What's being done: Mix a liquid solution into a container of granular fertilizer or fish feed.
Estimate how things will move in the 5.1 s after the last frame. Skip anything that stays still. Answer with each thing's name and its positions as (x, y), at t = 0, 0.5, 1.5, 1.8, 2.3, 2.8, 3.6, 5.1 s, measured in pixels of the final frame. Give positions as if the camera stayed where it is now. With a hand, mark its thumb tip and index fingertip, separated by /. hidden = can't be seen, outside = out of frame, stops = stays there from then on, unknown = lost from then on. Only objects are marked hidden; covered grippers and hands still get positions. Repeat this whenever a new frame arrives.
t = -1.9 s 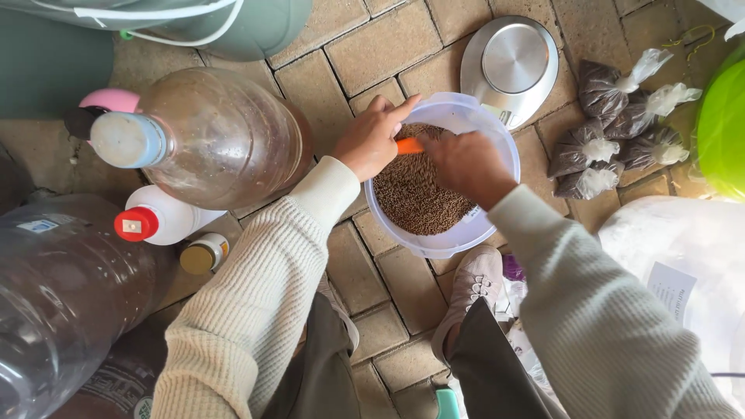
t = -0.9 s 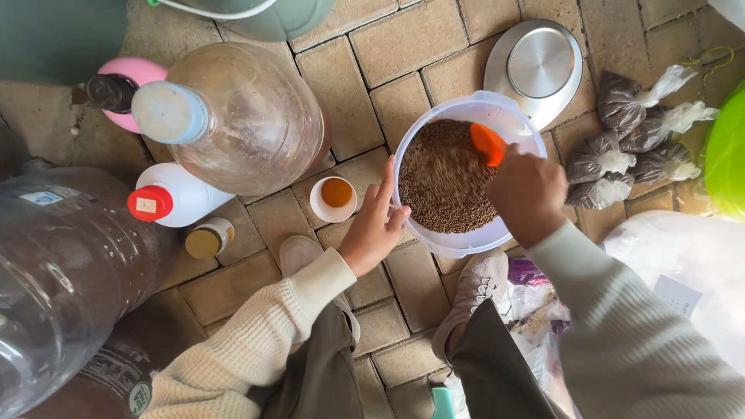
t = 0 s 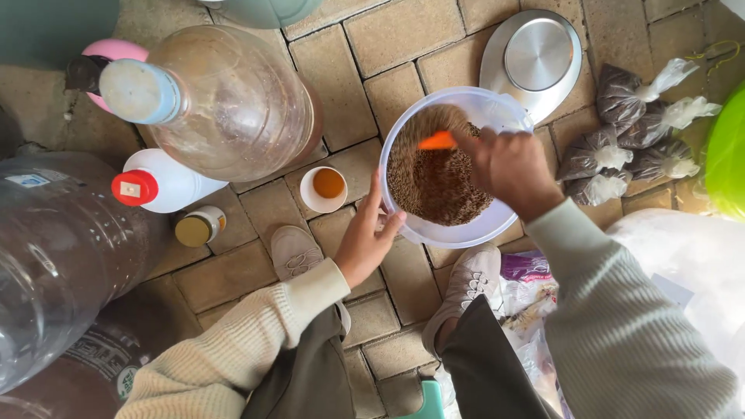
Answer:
translucent plastic tub of brown pellets: (458, 168) (470, 157) (463, 172) stops
orange plastic scoop: (443, 141) (433, 133) (464, 126) (452, 163) (446, 175) (467, 159) (442, 170) (480, 129)
left hand: (404, 215)/(375, 166) (402, 151)/(404, 104) (402, 181)/(367, 131) (400, 199)/(377, 152) stops
right hand: (481, 143)/(457, 127) (474, 143)/(451, 122) (486, 146)/(481, 128) (484, 172)/(453, 156) (481, 178)/(442, 169) (509, 168)/(485, 153) (482, 175)/(446, 160) (497, 166)/(494, 133)

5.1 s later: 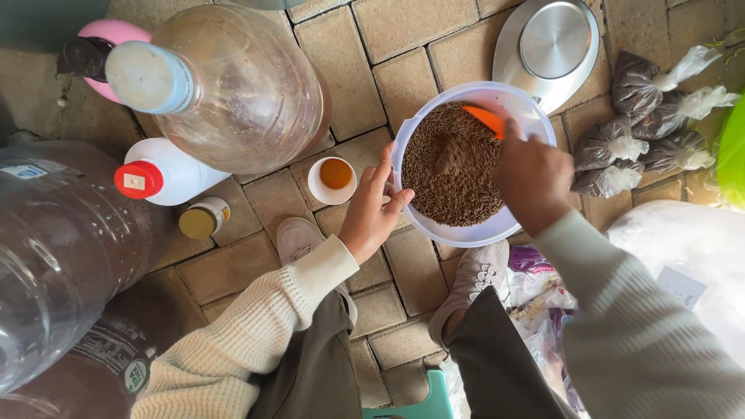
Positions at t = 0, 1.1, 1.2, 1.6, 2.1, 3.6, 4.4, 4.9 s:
translucent plastic tub of brown pellets: (473, 164) (478, 161) (476, 162) (477, 153) (482, 151) (473, 170) stops
orange plastic scoop: (491, 121) (481, 169) (470, 184) (435, 157) (449, 110) (463, 154) (457, 197) (513, 189)
white paper cup: (332, 180) (332, 180) (332, 180) (332, 180) (332, 180) (332, 180) (343, 201) (451, 144)
left hand: (413, 196)/(390, 141) (411, 177)/(399, 124) (414, 160)/(410, 110) (411, 132)/(411, 86) (421, 193)/(395, 135) (337, 218)/(312, 149) (361, 223)/(303, 173) (423, 177)/(455, 126)
right hand: (508, 160)/(506, 126) (506, 196)/(503, 169) (500, 197)/(487, 181) (474, 170)/(442, 150) (473, 122)/(456, 106) (492, 160)/(468, 140) (497, 205)/(467, 188) (544, 220)/(541, 191)

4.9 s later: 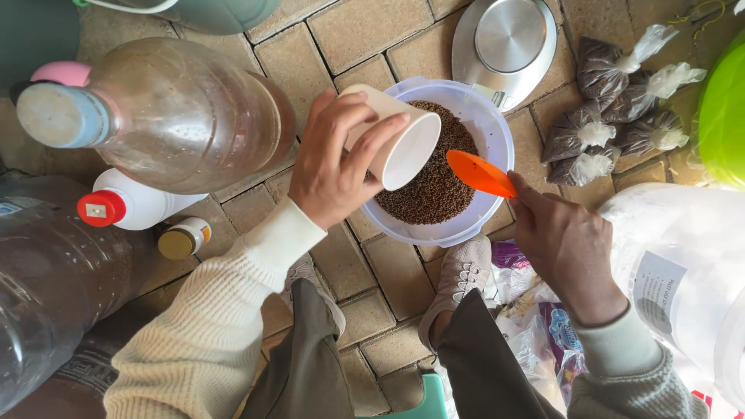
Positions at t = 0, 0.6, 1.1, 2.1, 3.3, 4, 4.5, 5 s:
translucent plastic tub of brown pellets: (434, 162) (434, 162) (434, 162) (434, 162) (435, 155) (431, 145) (443, 145) (420, 169)
orange plastic scoop: (484, 176) (484, 165) (485, 166) (423, 115) (426, 111) (424, 149) (434, 109) (390, 138)
white paper cup: (391, 137) (429, 124) (384, 108) (312, 209) (302, 177) stops
left hand: (391, 172)/(401, 119) (431, 135)/(465, 121) (387, 119)/(422, 113) (338, 230)/(278, 194) (387, 194)/(365, 139) (380, 184)/(356, 141) (382, 143)/(380, 97) (362, 192)/(327, 149)
right hand: (517, 204)/(512, 175) (509, 186)/(515, 192) (517, 192)/(520, 186) (458, 143)/(447, 114) (442, 116)/(441, 112) (466, 160)/(431, 136) (460, 114)/(445, 105) (425, 141)/(420, 128)

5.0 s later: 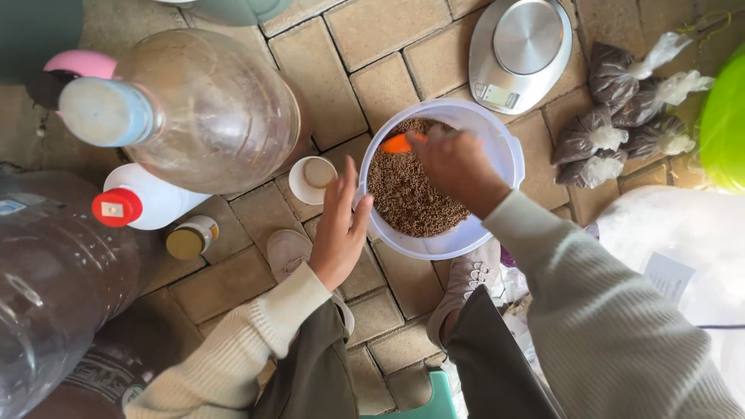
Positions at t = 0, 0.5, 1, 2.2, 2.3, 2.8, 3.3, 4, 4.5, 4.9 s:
translucent plastic tub of brown pellets: (440, 178) (438, 181) (437, 181) (437, 175) (438, 176) (439, 176) (447, 170) (461, 154) (461, 150) (455, 160)
orange plastic scoop: (399, 143) (424, 134) (455, 137) (448, 155) (451, 134) (446, 149) (457, 171) (421, 119) (439, 105) (440, 163)
left hand: (372, 197)/(340, 153) (372, 201)/(363, 162) (374, 198)/(363, 161) (371, 196)/(362, 157) (372, 197)/(362, 158) (373, 197)/(362, 160) (369, 180)/(364, 143) (398, 103)/(415, 75) (396, 204)/(369, 157) (380, 193)/(362, 146)
right hand: (435, 147)/(429, 134) (445, 153)/(443, 140) (478, 166)/(478, 137) (474, 178)/(459, 153) (471, 159)/(473, 133) (476, 163)/(456, 141) (486, 173)/(462, 162) (459, 127)/(442, 108) (470, 139)/(458, 101) (486, 170)/(454, 151)

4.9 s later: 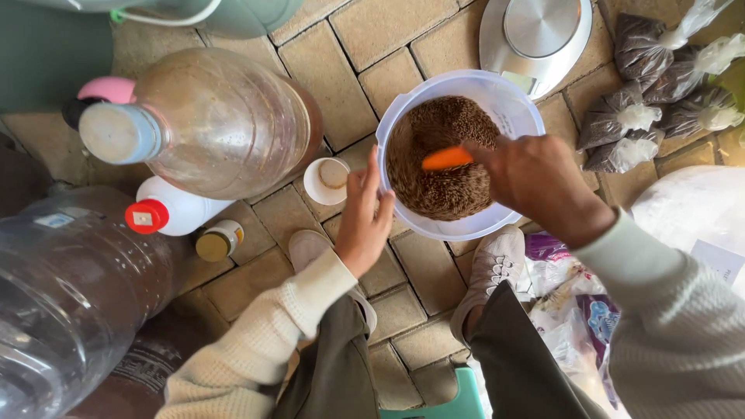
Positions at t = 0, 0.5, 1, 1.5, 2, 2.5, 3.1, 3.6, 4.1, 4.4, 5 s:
orange plastic scoop: (452, 157) (448, 145) (452, 161) (443, 156) (441, 152) (429, 119) (476, 173) (440, 166) (453, 167) (447, 108) (447, 146)
left hand: (390, 192)/(369, 146) (378, 162)/(376, 112) (390, 203)/(371, 156) (388, 202)/(367, 152) (389, 201)/(368, 151) (390, 199)/(368, 150) (387, 201)/(367, 151) (385, 203)/(365, 155) (383, 159)/(380, 106) (390, 155)/(388, 102) (392, 152)/(391, 99)
right hand: (499, 162)/(466, 143) (486, 135)/(446, 136) (477, 150)/(459, 147) (486, 162)/(452, 145) (475, 161)/(459, 138) (447, 125)/(444, 123) (506, 169)/(472, 162) (482, 171)/(450, 152) (491, 186)/(469, 157) (469, 131)/(468, 100) (486, 140)/(455, 135)

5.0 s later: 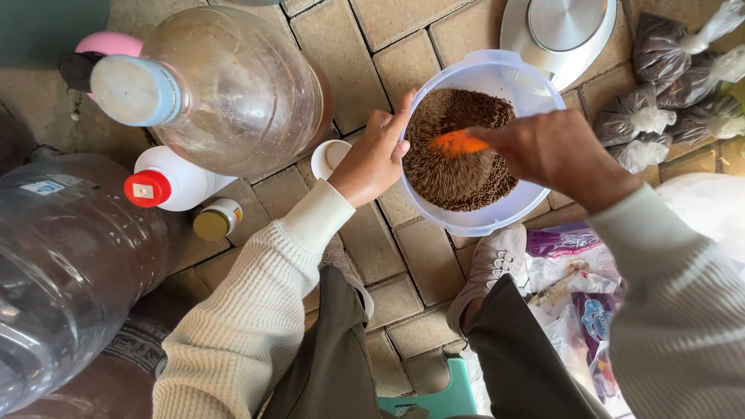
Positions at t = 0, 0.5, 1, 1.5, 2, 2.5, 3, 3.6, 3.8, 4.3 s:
translucent plastic tub of brown pellets: (481, 144) (480, 145) (477, 145) (480, 147) (482, 146) (482, 149) (495, 128) (495, 140) (502, 149) (505, 146)
orange plastic scoop: (462, 142) (453, 156) (464, 137) (511, 143) (498, 138) (493, 144) (464, 89) (497, 100) (511, 111) (484, 134)
left hand: (406, 144)/(410, 89) (401, 147)/(406, 91) (422, 211)/(385, 152) (407, 177)/(397, 105) (419, 189)/(383, 127) (415, 192)/(385, 126) (422, 172)/(402, 120) (436, 180)/(414, 115) (450, 181)/(456, 108) (446, 153)/(478, 96)
right hand: (503, 138)/(471, 131) (504, 153)/(463, 142) (496, 141)/(471, 122) (479, 169)/(470, 165) (495, 157)/(500, 144) (519, 155)/(517, 152) (500, 101)/(476, 69) (512, 123)/(518, 96) (508, 120)/(515, 96) (509, 163)/(470, 128)

